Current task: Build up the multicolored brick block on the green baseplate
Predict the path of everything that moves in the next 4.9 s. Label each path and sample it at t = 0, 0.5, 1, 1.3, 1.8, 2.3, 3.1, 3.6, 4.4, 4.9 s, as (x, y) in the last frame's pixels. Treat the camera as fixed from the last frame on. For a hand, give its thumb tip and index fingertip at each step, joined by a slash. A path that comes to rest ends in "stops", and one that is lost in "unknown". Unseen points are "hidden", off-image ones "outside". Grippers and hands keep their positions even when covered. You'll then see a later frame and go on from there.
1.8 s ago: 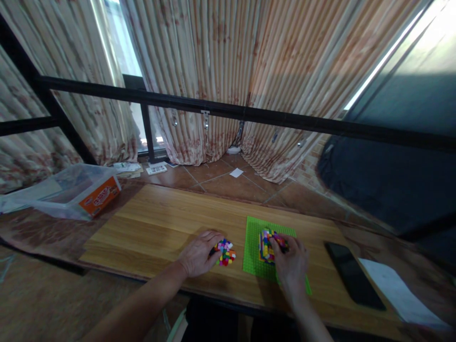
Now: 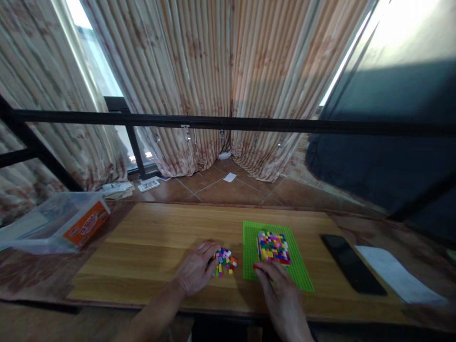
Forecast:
small red brick: (255, 267) (272, 242) (272, 241) (272, 241) (272, 242) hidden hidden hidden hidden hidden
small yellow brick: (231, 272) (231, 272) (231, 272) (231, 272) (231, 272) (231, 270) (283, 256) (279, 243) stops
right hand: (261, 270)/(255, 266) (274, 246)/(268, 245) (276, 242)/(272, 240) (273, 242)/(270, 245) (276, 242)/(271, 245) (229, 271)/(235, 270) (285, 256)/(282, 255) (281, 245)/(275, 244) stops

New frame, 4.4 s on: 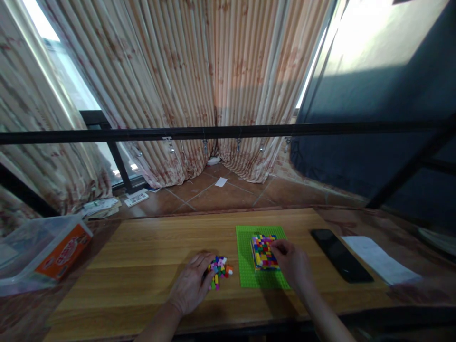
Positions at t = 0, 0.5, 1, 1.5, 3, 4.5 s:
small white brick: (231, 272) (231, 272) (231, 272) hidden (215, 261) (271, 244)
small orange brick: (229, 268) (229, 268) (229, 268) (229, 268) (207, 262) (205, 260)
left hand: (214, 272)/(219, 259) (214, 273)/(219, 259) (214, 274)/(220, 260) (214, 274)/(219, 261) (205, 267)/(208, 271) (205, 266)/(208, 261)
right hand: (273, 247)/(270, 248) (271, 246)/(271, 248) (239, 281)/(232, 275) (234, 271)/(229, 272) (218, 263)/(214, 257) (275, 247)/(269, 245)

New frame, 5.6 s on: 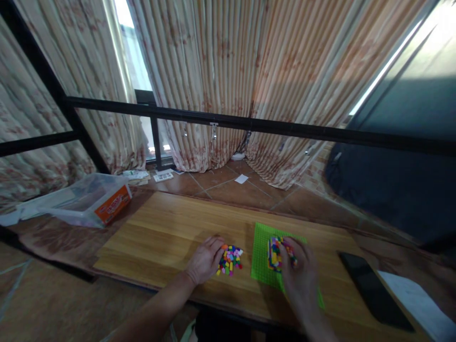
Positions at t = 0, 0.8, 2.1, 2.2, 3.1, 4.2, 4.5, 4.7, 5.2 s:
small orange brick: (225, 247) (219, 245) (225, 246) (225, 246) (226, 247) (230, 249) (268, 260) (301, 259) (301, 255)
right hand: (281, 248)/(281, 241) (229, 248)/(224, 249) (295, 255)/(290, 256) (296, 255)/(291, 256) (297, 251)/(294, 253) (233, 250)/(226, 246) (275, 263)/(267, 258) (305, 263)/(299, 259) (302, 257)/(296, 256)

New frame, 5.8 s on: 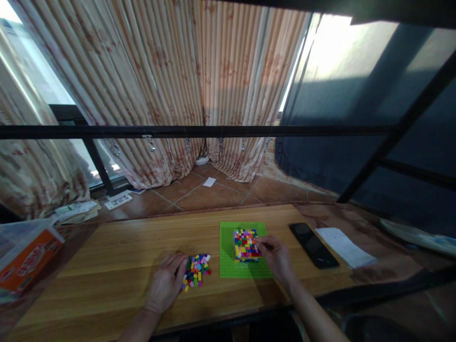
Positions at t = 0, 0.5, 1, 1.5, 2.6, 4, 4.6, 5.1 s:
left hand: (186, 264)/(190, 260) (187, 263)/(190, 260) (189, 263)/(191, 259) (189, 263)/(190, 258) (243, 232)/(242, 228) (243, 234)/(243, 229) (245, 234)/(245, 229) (242, 231)/(237, 223)
right hand: (257, 243)/(255, 244) (277, 254)/(273, 249) (285, 255)/(277, 254) (258, 247)/(255, 242) (260, 247)/(254, 242) (261, 252)/(260, 247) (262, 249)/(259, 251) (260, 248)/(257, 245)

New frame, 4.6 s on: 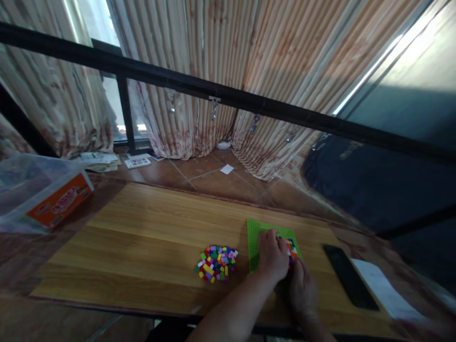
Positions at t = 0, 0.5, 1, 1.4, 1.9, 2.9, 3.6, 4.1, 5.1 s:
small red brick: (233, 269) (233, 269) (233, 269) (233, 268) (277, 280) (277, 247) (276, 244) (277, 245) hidden
left hand: (281, 239)/(280, 233) (281, 236)/(273, 225) outside/(194, 329) (210, 324)/(209, 301) (234, 336)/(237, 316) (246, 327)/(250, 323) (248, 327)/(254, 323) (250, 328)/(256, 322) (234, 321)/(241, 315)
right hand: (297, 262)/(288, 259) (296, 260)/(286, 253) (266, 297)/(257, 285) (238, 271)/(234, 270) (281, 289)/(274, 283) (283, 253)/(274, 250) (280, 249)/(275, 247) (281, 249)/(276, 245) (230, 280)/(227, 283)

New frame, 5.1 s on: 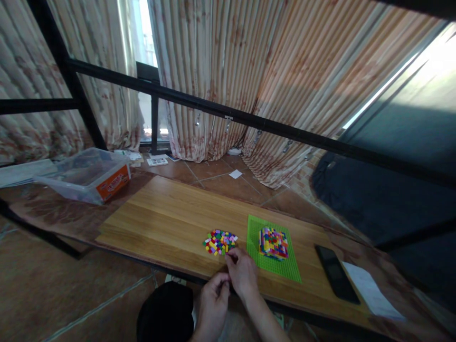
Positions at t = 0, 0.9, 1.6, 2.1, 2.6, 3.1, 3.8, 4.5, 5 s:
small pink-purple brick: (227, 255) (234, 277) (275, 245) (273, 240) (273, 237) hidden hidden hidden hidden
left hand: (230, 283)/(235, 281) (235, 275)/(236, 284) (238, 278)/(239, 281) (239, 280)/(239, 282) (241, 280)/(240, 282) (244, 281)/(243, 283) (239, 279)/(239, 283) (239, 280)/(240, 282) (253, 273)/(250, 276)
right hand: (230, 255)/(226, 258) (237, 282)/(232, 275) (277, 246)/(275, 246) (274, 241)/(271, 239) (273, 239)/(272, 237) unknown

